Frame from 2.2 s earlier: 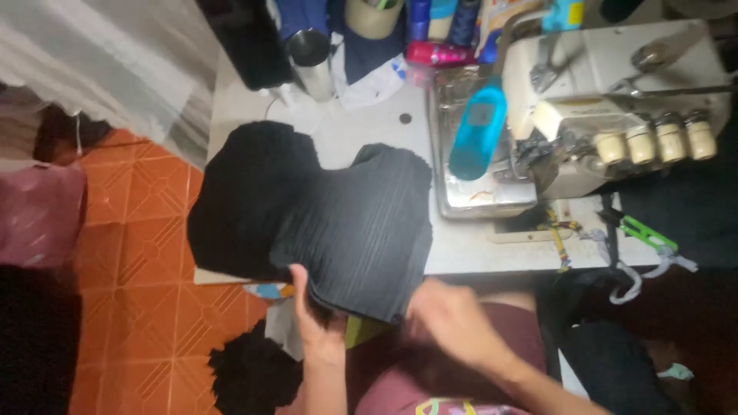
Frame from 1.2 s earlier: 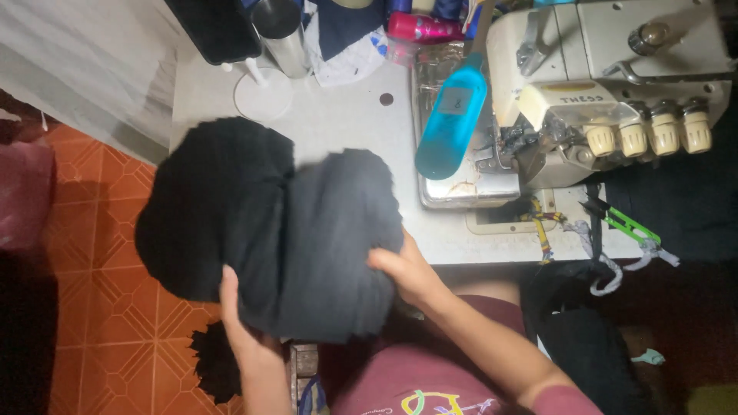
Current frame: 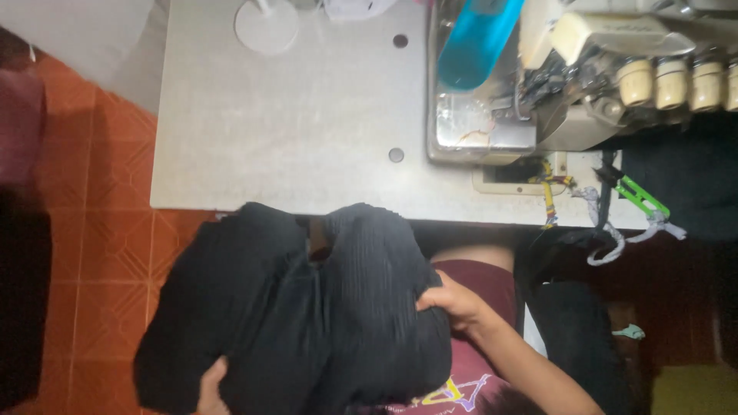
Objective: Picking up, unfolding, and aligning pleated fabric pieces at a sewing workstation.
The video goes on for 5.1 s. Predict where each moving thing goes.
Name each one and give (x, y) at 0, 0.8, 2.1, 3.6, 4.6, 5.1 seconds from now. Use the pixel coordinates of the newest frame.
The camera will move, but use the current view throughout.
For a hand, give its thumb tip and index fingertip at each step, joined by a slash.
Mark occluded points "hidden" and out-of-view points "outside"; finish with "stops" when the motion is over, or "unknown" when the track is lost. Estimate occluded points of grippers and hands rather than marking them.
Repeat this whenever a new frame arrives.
stack of black pleated fabric pieces: (297, 314) (325, 280) (454, 198) stops
black pleated fabric piece: hidden hidden (311, 284) (494, 174) (512, 183) (494, 167)
left hand: (225, 361)/(248, 352) (287, 294)/(286, 298) (275, 286)/(271, 289) (489, 97)/(471, 117) (519, 154)/(531, 116) (512, 123)/(510, 92)
right hand: (412, 306)/(398, 277) (401, 249)/(411, 250) (347, 271)/(353, 266) (533, 241)/(539, 217) (589, 238)/(583, 252) (526, 247)/(544, 247)

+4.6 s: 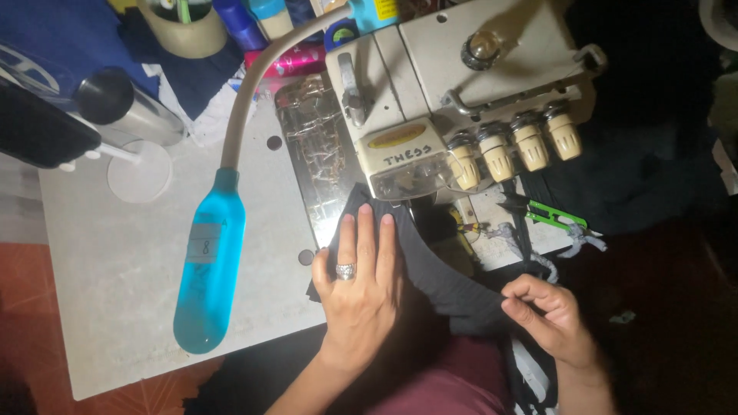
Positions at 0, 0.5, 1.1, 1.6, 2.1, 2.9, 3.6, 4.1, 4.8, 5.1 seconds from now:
black pleated fabric piece: (404, 277) (391, 263) (375, 241) (378, 243) (352, 218) (342, 199) (337, 201) (335, 199) (347, 198) (345, 189)
left hand: (393, 256)/(387, 219) (374, 228)/(360, 199) (358, 246)/(365, 248) (373, 248)/(361, 231) (344, 162)/(335, 151) (427, 321)/(435, 314) (434, 322)/(439, 319) (435, 323)/(444, 320) (402, 292)/(411, 283) (387, 297)/(397, 290)
right hand: (504, 300)/(506, 315) (455, 319)/(472, 314) (456, 307)/(460, 306) (449, 305)/(450, 295) (409, 266)/(420, 285) (452, 302)/(443, 272) (458, 310)/(446, 271) (460, 310)/(446, 274) (435, 319)/(435, 304) (418, 298)/(415, 278)

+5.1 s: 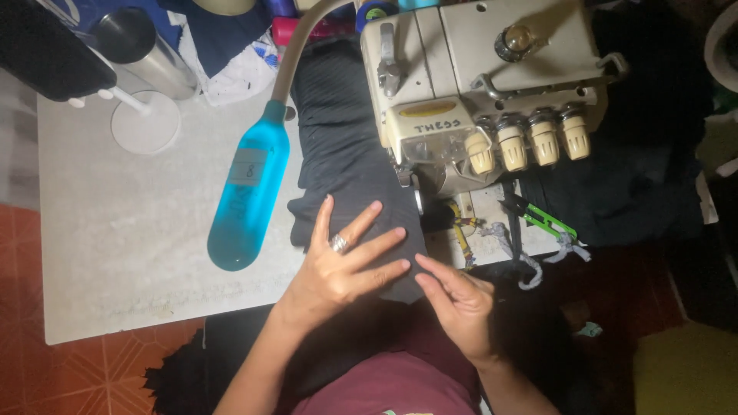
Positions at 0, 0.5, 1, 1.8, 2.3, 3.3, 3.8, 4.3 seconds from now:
black pleated fabric piece: (352, 173) (347, 141) (344, 111) (335, 117) stops
black pleated fabric piece: hidden hidden hidden hidden hidden (244, 362) (267, 349) (384, 244)
left hand: (393, 271)/(406, 265) (374, 190)/(386, 199) (346, 113)/(372, 127) (252, 320)/(255, 319) (246, 324)/(248, 324) (253, 368)/(245, 369) (188, 317)/(234, 286) (386, 189)/(354, 188)
right hand: (419, 278)/(420, 259) (412, 224)/(403, 204) (407, 230)/(398, 202) (303, 347)/(298, 337) (306, 351)/(300, 340) (246, 392)/(252, 364) (338, 365)/(348, 351) (417, 292)/(424, 274)

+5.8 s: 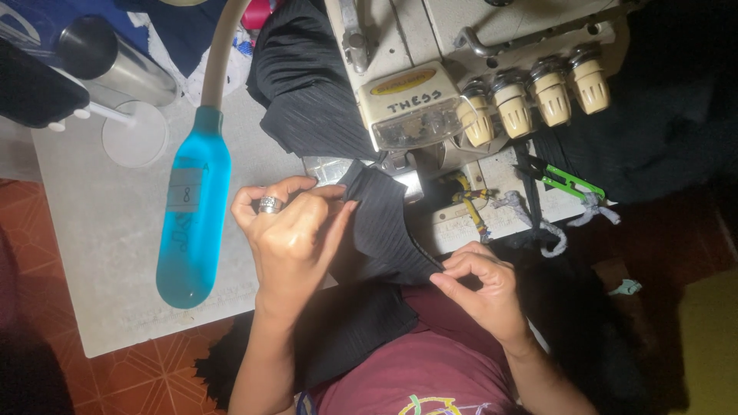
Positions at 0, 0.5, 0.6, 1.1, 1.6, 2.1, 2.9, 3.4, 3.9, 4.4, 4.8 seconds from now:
black pleated fabric piece: (375, 236) (384, 244) (384, 243) (392, 235) (361, 209) (339, 183) (361, 189) (361, 188) (335, 208) (326, 184) (314, 153)
left hand: (347, 197)/(327, 224) (363, 225)/(372, 197) (374, 234)/(390, 199) (398, 211)/(377, 164) (353, 133)/(330, 79) (266, 25)/(270, 18) (435, 302)/(447, 297) (453, 312)/(457, 307) (407, 271)/(412, 259) (374, 255)/(390, 246) (324, 184)/(364, 184)
right hand: (434, 278)/(443, 282) (444, 260)/(449, 264) (454, 260)/(460, 265) (452, 267)/(456, 264) (423, 245)/(427, 241) (418, 227)/(420, 216) (461, 302)/(454, 264) (469, 294)/(456, 260) (449, 307)/(437, 307) (422, 257)/(423, 260) (403, 199)/(413, 230)

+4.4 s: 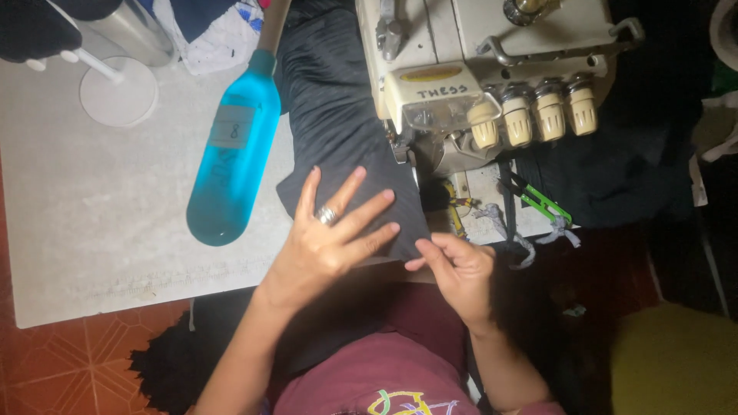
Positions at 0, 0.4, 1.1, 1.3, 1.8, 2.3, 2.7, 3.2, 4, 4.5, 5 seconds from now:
black pleated fabric piece: (346, 156) (336, 126) (332, 86) stops
black pleated fabric piece: hidden hidden hidden hidden hidden hidden (216, 358) (372, 243) (391, 222) stops
left hand: (375, 236)/(394, 228) (333, 163)/(373, 168) (250, 177)/(253, 148) (269, 327)/(278, 314) (239, 306)/(232, 310) (235, 321)/(233, 323) (173, 376)/(159, 368) (349, 180)/(357, 168) (366, 190)/(370, 189) (359, 188)/(355, 202) (356, 190)/(367, 192)
right hand: (419, 245)/(418, 249) (407, 187)/(412, 219) (371, 304)/(385, 320) (350, 327)/(349, 332) (288, 345)/(287, 337) (240, 335)/(222, 310) (265, 341)/(265, 332) (408, 274)/(413, 277) (435, 260)/(435, 256) (435, 264)/(442, 268) (438, 257)/(443, 259)

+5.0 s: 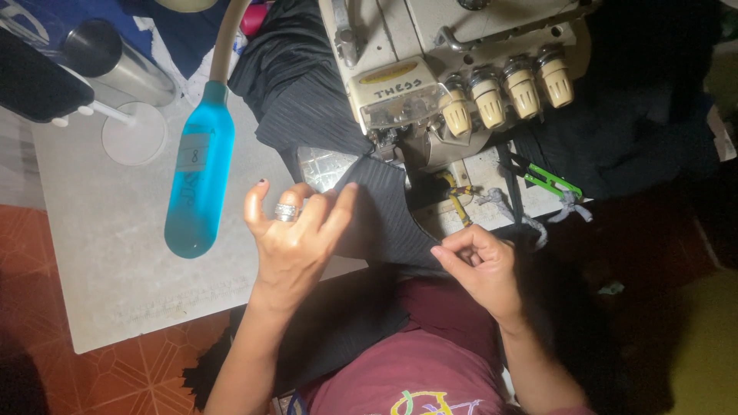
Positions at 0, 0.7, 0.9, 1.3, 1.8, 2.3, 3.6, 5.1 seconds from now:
black pleated fabric piece: (381, 221) (383, 209) (383, 208) (343, 179) (359, 186) (352, 177) (344, 181) (320, 124)
left hand: (336, 195)/(347, 196) (334, 173)/(346, 165) (334, 161)/(345, 153) (329, 70)/(319, 82) (327, 165)/(337, 147) (426, 291)/(437, 288) (410, 247)/(414, 237) (271, 142)/(245, 93)
right hand: (431, 250)/(435, 251) (433, 227)/(438, 224) (431, 229)/(436, 227) (405, 223)/(411, 221) (414, 246)/(416, 232) (445, 283)/(439, 252) (438, 284)/(440, 285) (400, 216)/(409, 254)

